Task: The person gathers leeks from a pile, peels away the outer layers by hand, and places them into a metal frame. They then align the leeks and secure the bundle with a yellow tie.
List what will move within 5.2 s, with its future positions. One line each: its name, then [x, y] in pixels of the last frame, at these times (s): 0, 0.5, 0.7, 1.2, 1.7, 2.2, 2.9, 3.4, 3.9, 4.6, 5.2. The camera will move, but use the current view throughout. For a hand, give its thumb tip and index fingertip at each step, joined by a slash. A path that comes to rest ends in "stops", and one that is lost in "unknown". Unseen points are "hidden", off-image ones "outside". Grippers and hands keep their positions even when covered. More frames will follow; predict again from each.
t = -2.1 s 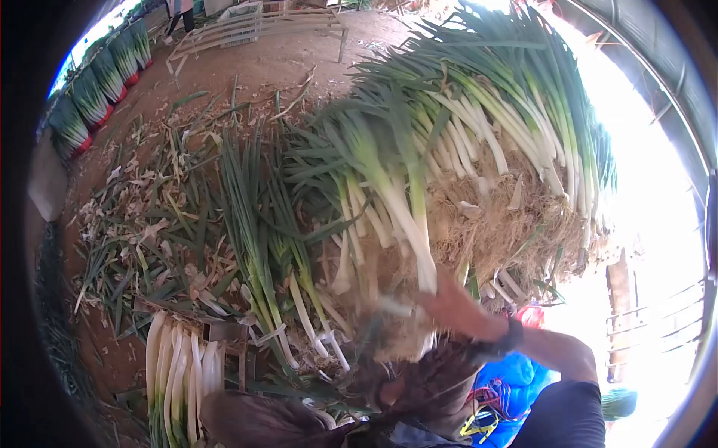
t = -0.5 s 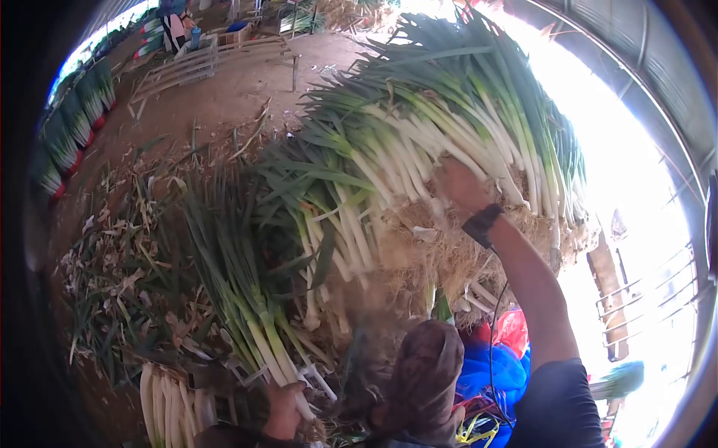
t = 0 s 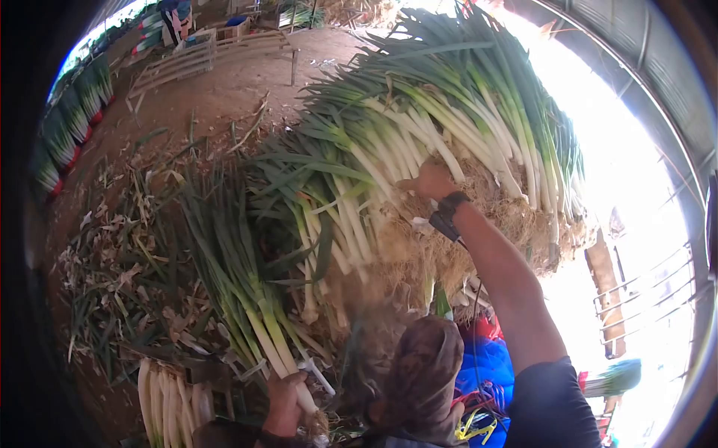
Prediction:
bunch of three thick leeks: [260, 314] [323, 218] [357, 173] [351, 177] [341, 213] [349, 236] [295, 320] [283, 388] [283, 386] [293, 403] outside
large clump of unpeeled leeks: [384, 146] [393, 146] [397, 147] [395, 151] [388, 183] [390, 201] [378, 227] [379, 221] stops
handful of slender leeks: hidden hidden hidden hidden hidden hidden hidden hidden [325, 251] [292, 287] [292, 287]
left hand: [303, 375]/[297, 361] [370, 271]/[361, 256] [393, 210]/[387, 202] [396, 205]/[392, 197] [390, 249]/[380, 237] [405, 282]/[395, 268] [339, 375]/[341, 360] [328, 435]/[324, 423] [336, 432]/[332, 422] [340, 434]/[340, 427] outside
right hand: [397, 181]/[426, 167] [401, 188]/[426, 182] [402, 184]/[425, 176] [405, 212]/[421, 184] [400, 249]/[411, 224] [412, 274]/[428, 259] [432, 304]/[434, 295] [455, 291]/[452, 277] [390, 319]/[402, 305] outside outside

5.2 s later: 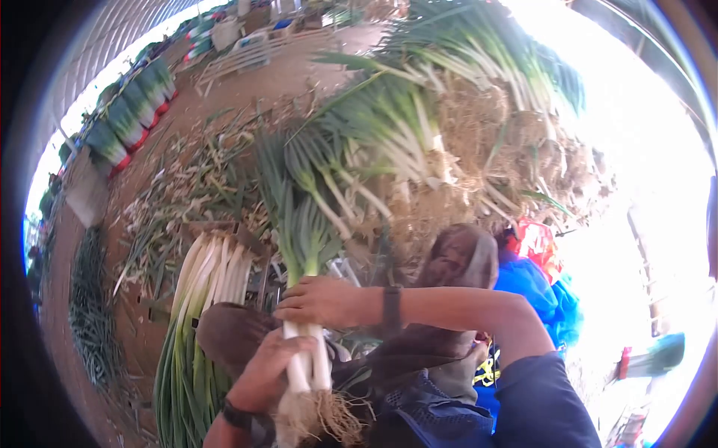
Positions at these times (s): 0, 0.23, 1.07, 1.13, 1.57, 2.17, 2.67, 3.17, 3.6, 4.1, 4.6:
bunch of three thick leeks: [303, 280] [276, 268] [340, 178] [349, 169] [368, 202] [358, 234] [405, 245] [326, 229] [363, 219] [368, 209] [48, 208]
left hand: [309, 339]/[318, 337] [244, 294]/[261, 286] [343, 233]/[340, 193] [362, 241]/[359, 207] [380, 254]/[377, 237] [373, 290]/[374, 269] [409, 306]/[413, 277] [365, 276]/[356, 233] [379, 267]/[375, 213] [398, 236]/[394, 185] unknown
right hand: [305, 313]/[278, 308] [285, 269]/[267, 237] [339, 101]/[313, 45] [353, 85]/[302, 58] [417, 25]/outside [487, 53]/[479, 36] [530, 62]/[517, 37] [426, 215]/[421, 161] [424, 130]/[380, 117] [342, 93]/[281, 78] [252, 219]/[247, 162]

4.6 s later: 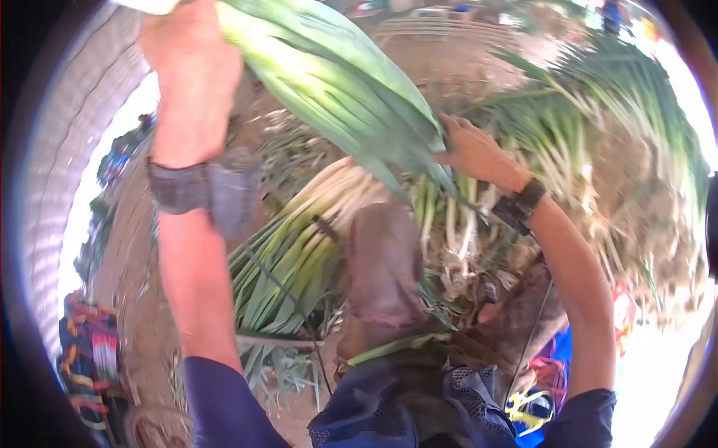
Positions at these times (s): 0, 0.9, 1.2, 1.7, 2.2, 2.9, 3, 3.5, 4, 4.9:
bunch of three thick leeks: [258, 39] [205, 226] [244, 212] [279, 203] [287, 197] [286, 191] [285, 195] [273, 204] [272, 211] [265, 207]
left hand: [228, 15]/outside [194, 237]/[194, 218] [237, 223]/[238, 209] [271, 215]/[271, 207] [282, 206]/[283, 198] [284, 211]/[283, 209] [282, 212]/[283, 209] [283, 211]/[278, 214] [248, 227]/[247, 238] [238, 225]/[228, 220]
right hand: [430, 150]/[439, 106] [328, 182]/[334, 177] [321, 191]/[325, 170] [322, 197]/[326, 182] [326, 170]/[328, 175] [323, 167]/[326, 172] [329, 171]/[325, 173] [309, 174]/[327, 181] [308, 170]/[321, 179] [307, 170]/[315, 177]

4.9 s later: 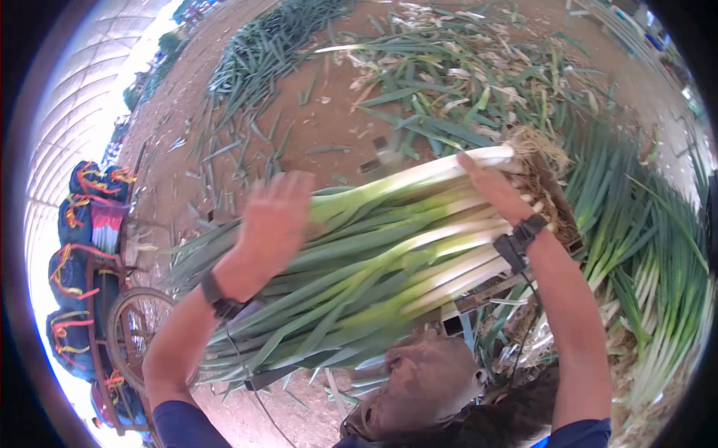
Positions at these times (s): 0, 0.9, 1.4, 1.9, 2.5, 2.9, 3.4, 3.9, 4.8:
bunch of three thick leeks: [365, 196] [367, 165] stops
handful of slender leeks: hidden [612, 293] [592, 275] [642, 275] [588, 276] [623, 287] [574, 293] [616, 306] outside
left hand: [302, 214]/[286, 194] [426, 373]/[449, 335] [300, 347]/[303, 317] [154, 263]/[157, 246] [165, 358]/[162, 343] outside/[470, 442] [502, 421]/[523, 404] [491, 432]/[511, 421] [513, 447]/outside
right hand: [463, 160]/[461, 162] [567, 308]/[569, 301] [556, 315]/[570, 315] [628, 311]/[623, 300] [556, 318]/[564, 320] [601, 325]/[601, 316] [534, 334]/[539, 336] [593, 356]/[594, 346] outside

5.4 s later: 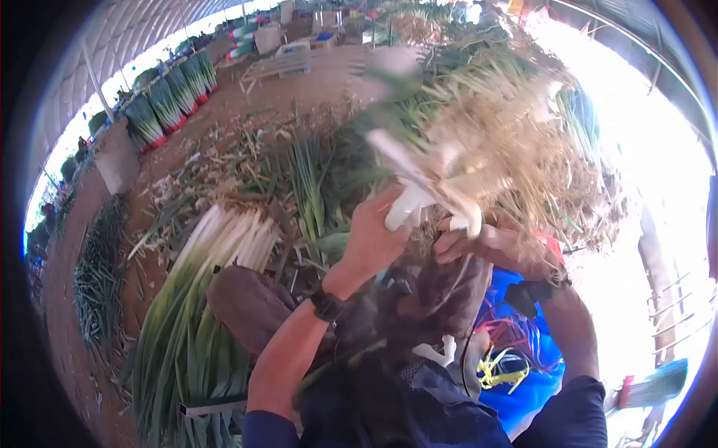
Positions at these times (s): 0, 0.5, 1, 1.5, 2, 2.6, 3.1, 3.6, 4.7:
handful of slender leeks: [432, 207] [417, 192] [372, 181] [365, 201] [395, 202] [390, 208] [384, 215] [386, 211] [362, 147]
left hand: [412, 222]/[416, 198] [420, 258]/[426, 215] [390, 223]/[387, 193] [382, 235]/[380, 214] [391, 237]/[384, 212] [388, 240]/[379, 210] [385, 244]/[385, 217] [391, 255]/[397, 230] [379, 189]/[375, 139]
right hand: [487, 235]/[447, 228] [425, 151]/[398, 124] [383, 166]/[399, 157] [497, 57]/[481, 53] [398, 84]/[375, 64] [510, 96]/[512, 80] [484, 84]/[477, 87] [572, 83]/[568, 79] [335, 116]/[318, 97]

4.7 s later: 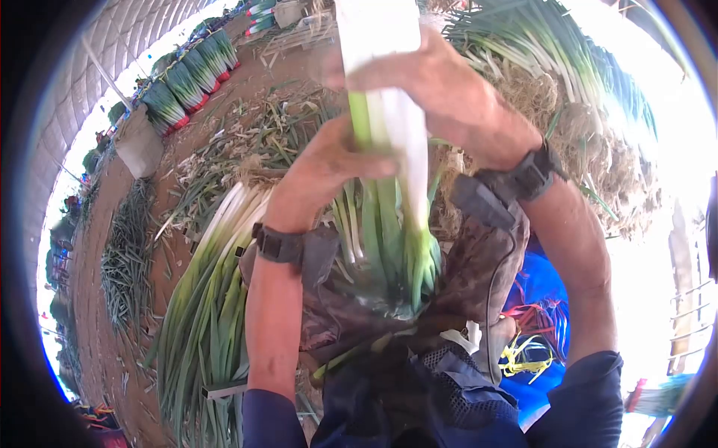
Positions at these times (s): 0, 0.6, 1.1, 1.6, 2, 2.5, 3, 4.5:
handful of slender leeks: [387, 123] [115, 193] [60, 231] [220, 250] [230, 242] [233, 234] stops

